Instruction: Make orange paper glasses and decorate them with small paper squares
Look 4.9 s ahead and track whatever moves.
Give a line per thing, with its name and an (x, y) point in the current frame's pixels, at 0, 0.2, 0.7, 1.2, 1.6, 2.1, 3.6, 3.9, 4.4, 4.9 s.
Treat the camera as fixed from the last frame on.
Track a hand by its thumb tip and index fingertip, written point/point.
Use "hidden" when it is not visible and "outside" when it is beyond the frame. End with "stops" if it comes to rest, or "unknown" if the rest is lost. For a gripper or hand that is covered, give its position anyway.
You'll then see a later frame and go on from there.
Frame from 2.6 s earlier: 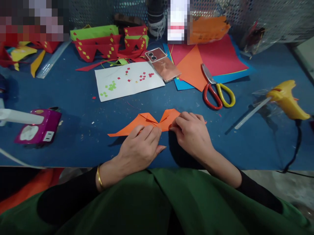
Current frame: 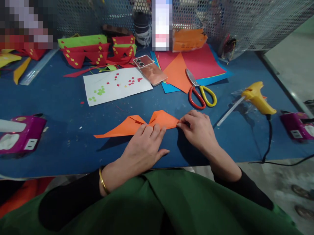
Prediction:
left hand: (168, 149)/(164, 127) (167, 148)/(164, 126) (166, 147)/(165, 126) (165, 147)/(164, 127) (174, 154)/(171, 125) (173, 152)/(170, 125) (150, 134)/(156, 129) (152, 137)/(157, 129) (151, 140)/(156, 128) (143, 133)/(144, 133)
right hand: (179, 123)/(180, 125) (179, 122)/(180, 125) (180, 122)/(181, 124) (180, 121)/(183, 124) (180, 120)/(184, 124) (190, 121)/(189, 119) (173, 141)/(181, 122) (163, 143)/(168, 126) (176, 141)/(181, 125) (155, 146)/(153, 129)

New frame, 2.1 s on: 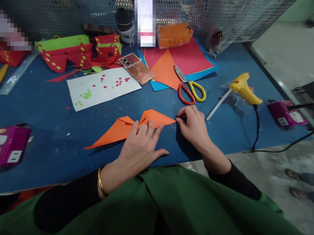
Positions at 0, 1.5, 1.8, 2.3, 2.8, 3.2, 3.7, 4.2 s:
left hand: (166, 151)/(161, 124) (141, 135)/(147, 129) (143, 138)/(148, 130) (143, 141)/(148, 128) (133, 135)/(135, 134) (130, 130)/(130, 136) (129, 131)/(126, 137) (126, 132)/(121, 138)
right hand: (181, 118)/(179, 116) (164, 140)/(171, 120) (155, 143)/(158, 125) (168, 140)/(172, 123) (146, 146)/(143, 130) (142, 148)/(140, 133) (139, 149)/(137, 133) (140, 149)/(137, 132)

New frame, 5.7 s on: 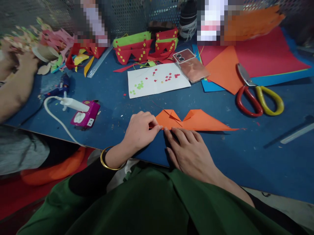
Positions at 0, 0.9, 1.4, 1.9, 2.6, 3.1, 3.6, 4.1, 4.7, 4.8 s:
left hand: (159, 126)/(154, 130) (155, 126)/(150, 130) (150, 126)/(146, 131) (148, 126)/(144, 131) (144, 127)/(140, 131) (143, 139)/(153, 129) (152, 147)/(155, 130) (165, 149)/(163, 129) (190, 159)/(189, 131) (191, 158)/(190, 130)
right hand: (168, 146)/(165, 129) (158, 148)/(159, 128) (159, 146)/(159, 128) (158, 148)/(156, 130) (159, 148)/(156, 130) (159, 146)/(156, 130) (181, 143)/(180, 128) (213, 139)/(214, 127) (192, 146)/(193, 129) (199, 145)/(201, 129)

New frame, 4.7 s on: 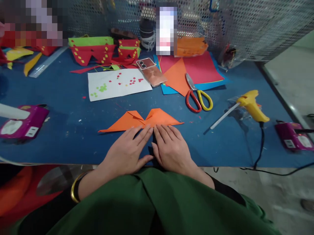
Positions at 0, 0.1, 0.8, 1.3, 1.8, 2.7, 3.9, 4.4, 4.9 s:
left hand: (154, 155)/(152, 130) (154, 155)/(152, 130) (152, 154)/(151, 131) (127, 149)/(122, 132) (115, 150)/(111, 132) (126, 135)/(143, 124) (141, 145)/(145, 130) (145, 146)/(146, 129) (115, 145)/(114, 130)
right hand: (153, 143)/(154, 128) (159, 141)/(161, 127) (153, 144)/(153, 129) (154, 144)/(152, 129) (153, 143)/(151, 129) (148, 139)/(147, 126) (172, 131)/(177, 120) (148, 143)/(150, 127) (171, 137)/(173, 123)

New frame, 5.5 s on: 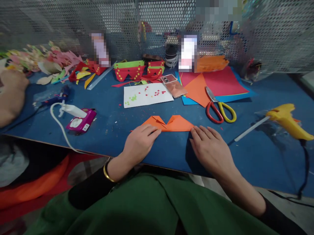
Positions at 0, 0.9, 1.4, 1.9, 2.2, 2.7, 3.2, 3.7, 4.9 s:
folded orange paper: (166, 126) (168, 131) stops
left hand: (156, 134)/(160, 131) (165, 137)/(161, 138) (167, 138)/(163, 140) (166, 137)/(165, 139) (167, 134)/(164, 137) (166, 132)/(161, 136) (166, 132)/(159, 135) (166, 131)/(158, 135) (173, 151)/(171, 134)
right hand: (192, 138)/(192, 129) (179, 138)/(174, 136) (179, 137)/(176, 136) (175, 135)/(174, 138) (175, 134)/(174, 138) (175, 134)/(176, 137) (175, 134)/(177, 136) (177, 134)/(177, 136) (181, 132)/(181, 134)

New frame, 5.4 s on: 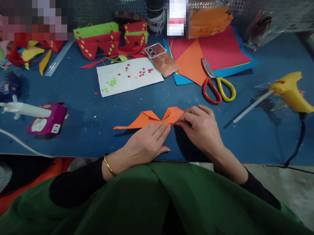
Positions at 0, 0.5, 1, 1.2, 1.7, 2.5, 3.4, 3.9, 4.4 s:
left hand: (172, 150)/(169, 127) (173, 151)/(170, 127) (175, 150)/(173, 125) (174, 149)/(172, 125) (180, 147)/(177, 124) (181, 146)/(181, 122) (181, 144)/(178, 124) (177, 143)/(175, 123) (154, 126)/(152, 129)
right hand: (179, 119)/(177, 123) (180, 120)/(179, 123) (182, 120)/(182, 122) (183, 120)/(184, 122) (183, 118)/(186, 121) (187, 117)/(191, 119) (187, 130)/(181, 121) (188, 133)/(192, 116) (177, 134)/(174, 121)

